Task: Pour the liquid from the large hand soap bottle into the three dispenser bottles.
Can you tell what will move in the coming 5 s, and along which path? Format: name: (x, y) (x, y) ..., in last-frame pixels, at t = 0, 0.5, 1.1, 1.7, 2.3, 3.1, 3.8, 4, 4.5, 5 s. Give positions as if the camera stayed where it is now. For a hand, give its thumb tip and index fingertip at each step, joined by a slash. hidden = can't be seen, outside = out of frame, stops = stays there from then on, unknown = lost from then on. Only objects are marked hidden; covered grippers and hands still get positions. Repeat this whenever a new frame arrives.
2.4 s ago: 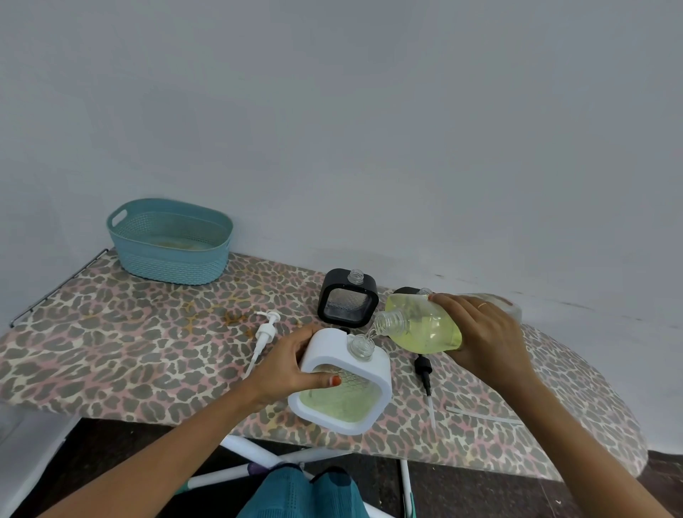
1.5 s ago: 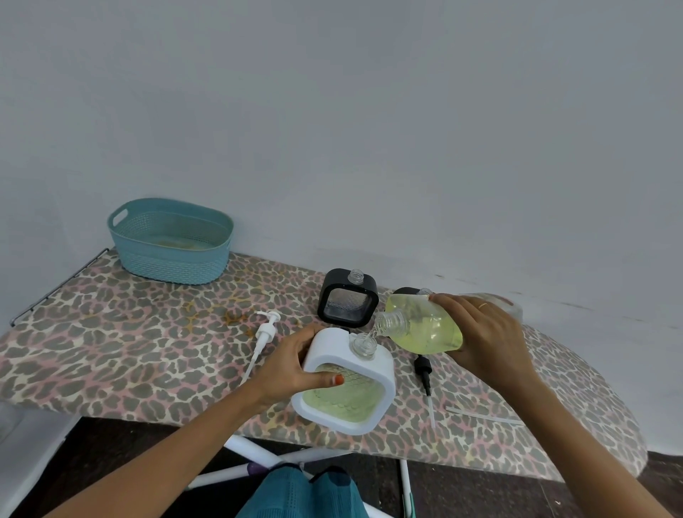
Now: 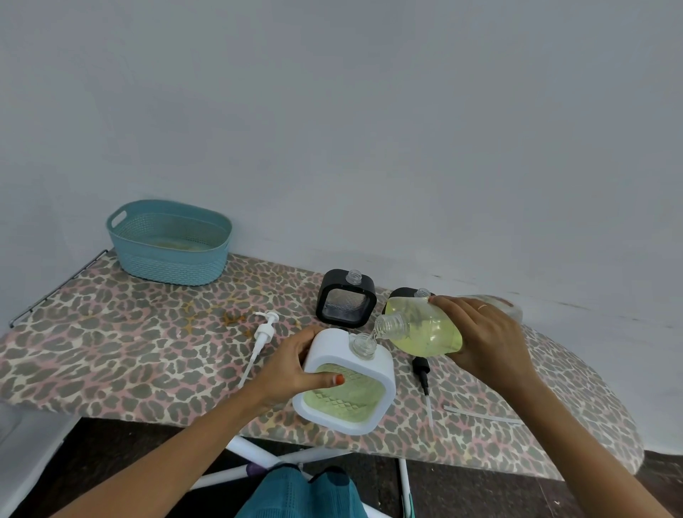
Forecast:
large clear hand soap bottle: (448, 325) (440, 331) (420, 333) (416, 362) (420, 363) (418, 364) (420, 363) (421, 363) (422, 365) (409, 360)
white square dispenser bottle: (345, 382) (344, 382) (330, 353) (285, 282) (279, 277) (275, 282) stops
black square dispenser bottle: (346, 298) (346, 298) (346, 298) (346, 298) (346, 298) (346, 298) (346, 297) (347, 297) (355, 290) (316, 330)
left hand: (348, 379)/(341, 336) (347, 379)/(342, 335) (330, 348)/(324, 313) (280, 280)/(275, 254) (271, 278)/(271, 254) (270, 272)/(257, 243) (344, 306)/(333, 269) (345, 306)/(331, 276) (354, 294)/(338, 267) (315, 330)/(308, 295)
right hand: (435, 336)/(434, 300) (422, 342)/(427, 304) (399, 348)/(431, 307) (394, 364)/(431, 340) (403, 369)/(428, 344) (399, 368)/(434, 339) (398, 370)/(435, 346) (395, 368)/(437, 345) (399, 371)/(432, 352) (392, 361)/(425, 361)

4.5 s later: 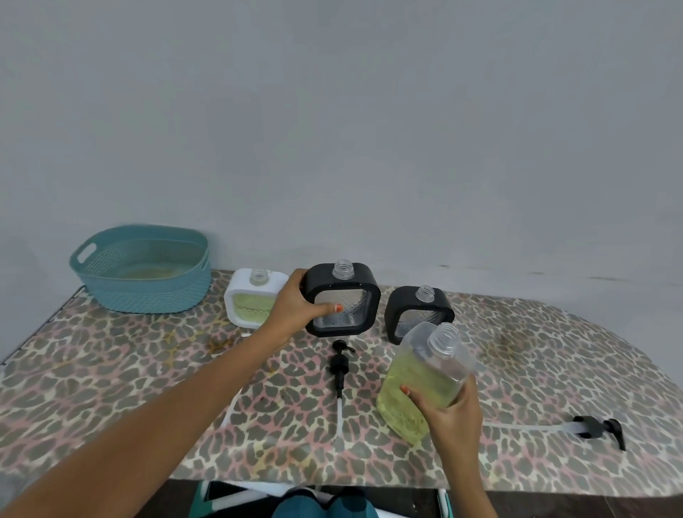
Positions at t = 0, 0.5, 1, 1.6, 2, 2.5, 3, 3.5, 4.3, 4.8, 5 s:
large clear hand soap bottle: (426, 381) (408, 379) (388, 364) (409, 353) (420, 348) (428, 343) (434, 338) (438, 334) (442, 331) (446, 329) (448, 327)
black square dispenser bottle: (340, 300) (289, 361) (280, 414) (298, 418) (305, 416) (310, 415) (309, 415) (307, 416) (309, 419) (318, 414) (318, 415)
left hand: (340, 305)/(320, 276) (290, 359)/(279, 318) (286, 419)/(291, 357) (307, 417)/(306, 363) (311, 415)/(309, 363) (316, 419)/(316, 361) (316, 416)/(314, 358) (318, 416)/(315, 357) (318, 423)/(315, 361) (320, 417)/(316, 367) (321, 417)/(316, 368)
right hand: (399, 390)/(436, 364) (388, 381)/(426, 380) (376, 389)/(397, 337) (404, 367)/(400, 326) (418, 361)/(405, 322) (421, 359)/(411, 320) (425, 358)/(416, 316) (426, 348)/(418, 310) (427, 344)/(423, 307) (430, 344)/(429, 304) (435, 341)/(430, 304)

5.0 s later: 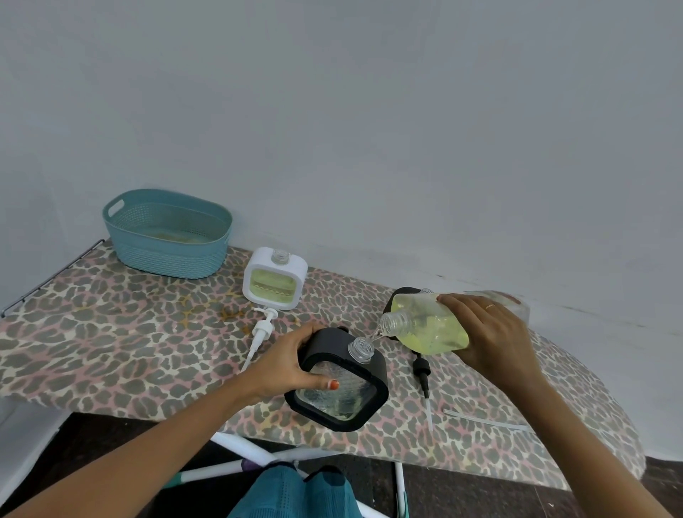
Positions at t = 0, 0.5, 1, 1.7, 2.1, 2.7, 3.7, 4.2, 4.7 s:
left hand: (337, 382)/(337, 341) (345, 383)/(339, 338) (346, 384)/(340, 338) (346, 383)/(340, 337) (346, 384)/(340, 338) (345, 385)/(338, 338) (345, 383)/(338, 337) (347, 385)/(339, 338) (350, 386)/(342, 341)
right hand: (440, 333)/(443, 299) (445, 332)/(447, 298) (449, 331)/(447, 296) (452, 331)/(448, 296) (453, 330)/(448, 295) (455, 330)/(449, 294) (461, 330)/(449, 295) stops

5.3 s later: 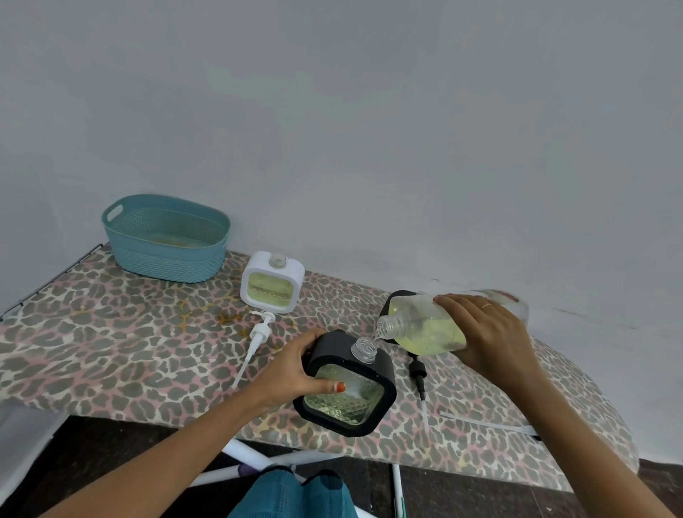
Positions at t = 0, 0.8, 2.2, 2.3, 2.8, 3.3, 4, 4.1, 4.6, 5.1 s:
large clear hand soap bottle: (452, 321) (420, 334) (435, 372) (432, 373) (430, 375) (431, 375) (432, 379) (432, 379) (433, 379) (431, 360)
black square dispenser bottle: (345, 383) (345, 371) (349, 301) stops
black square dispenser bottle: (400, 299) (400, 299) (400, 299) (400, 299) (400, 299) (400, 299) (421, 316) (426, 305) (383, 294) (340, 359)
left hand: (351, 387)/(342, 343) (351, 374)/(342, 333) (342, 302)/(339, 272) (342, 303)/(339, 273) (350, 302)/(338, 264) (418, 307)/(414, 271) (423, 321)/(416, 292) (428, 311)/(422, 283) (389, 295)/(378, 262) (347, 360)/(342, 321)
right hand: (451, 336)/(440, 302) (409, 348)/(430, 310) (408, 375)/(447, 363) (407, 378)/(446, 366) (405, 378)/(444, 362) (406, 374)/(440, 358) (409, 377)/(442, 363) (409, 378)/(439, 368) (412, 372)/(444, 377) (405, 364)/(440, 343)

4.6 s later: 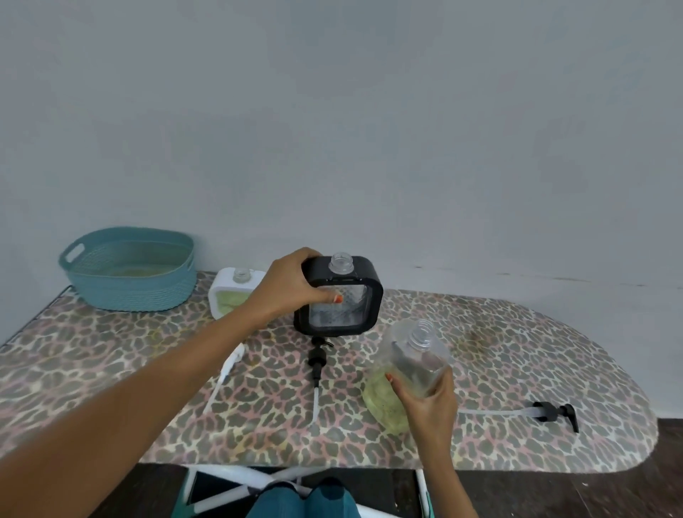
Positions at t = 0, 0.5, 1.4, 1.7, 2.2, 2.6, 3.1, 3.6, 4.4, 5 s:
large clear hand soap bottle: (404, 377) (396, 358) (386, 340) (397, 336) (402, 329) (407, 328) (415, 322) (420, 319) (426, 313) (431, 311)
black square dispenser bottle: (338, 296) (292, 374) (286, 398) (288, 399) (291, 397) (296, 397) (296, 394) (300, 393) (306, 392) (310, 392)
left hand: (341, 297)/(329, 262) (301, 373)/(293, 333) (303, 391)/(303, 345) (306, 392)/(305, 346) (310, 389)/(307, 343) (313, 390)/(310, 341) (313, 388)/(310, 344) (315, 387)/(312, 343) (320, 388)/(315, 343) (324, 388)/(319, 346)
right hand: (381, 373)/(416, 373) (369, 367)/(405, 338) (383, 360)/(383, 315) (393, 353)/(386, 316) (405, 347)/(387, 315) (410, 346)/(391, 315) (417, 342)/(396, 310) (421, 338)/(399, 307) (429, 337)/(405, 303) (436, 337)/(409, 299)

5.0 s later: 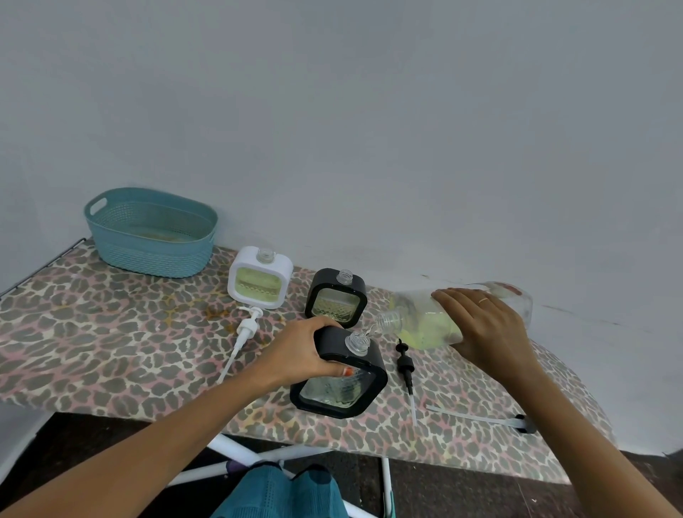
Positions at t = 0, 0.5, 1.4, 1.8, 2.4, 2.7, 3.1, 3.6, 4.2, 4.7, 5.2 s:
large clear hand soap bottle: (456, 315) (458, 314) (461, 313) (461, 312) (464, 311) (464, 311) (465, 309) (463, 307) (463, 303) stops
black square dispenser bottle: (339, 372) (340, 372) (342, 374) (342, 374) (343, 375) (344, 376) (344, 376) (345, 378) (348, 379) stops
left hand: (352, 371)/(349, 332) (353, 372)/(350, 333) (354, 374)/(350, 334) (354, 374)/(351, 334) (356, 374)/(352, 334) (355, 375)/(352, 335) (356, 375)/(352, 334) (357, 376)/(353, 335) (361, 378)/(357, 337) (362, 380)/(358, 338) (367, 382)/(362, 338)
right hand: (455, 339)/(439, 302) (455, 341)/(441, 302) (462, 329)/(443, 301) (462, 327)/(442, 299) (461, 325)/(445, 299) (461, 325)/(446, 297) (454, 323)/(444, 293) (454, 320)/(441, 292) (448, 310)/(438, 291) (450, 307)/(436, 290) (454, 304)/(432, 293)

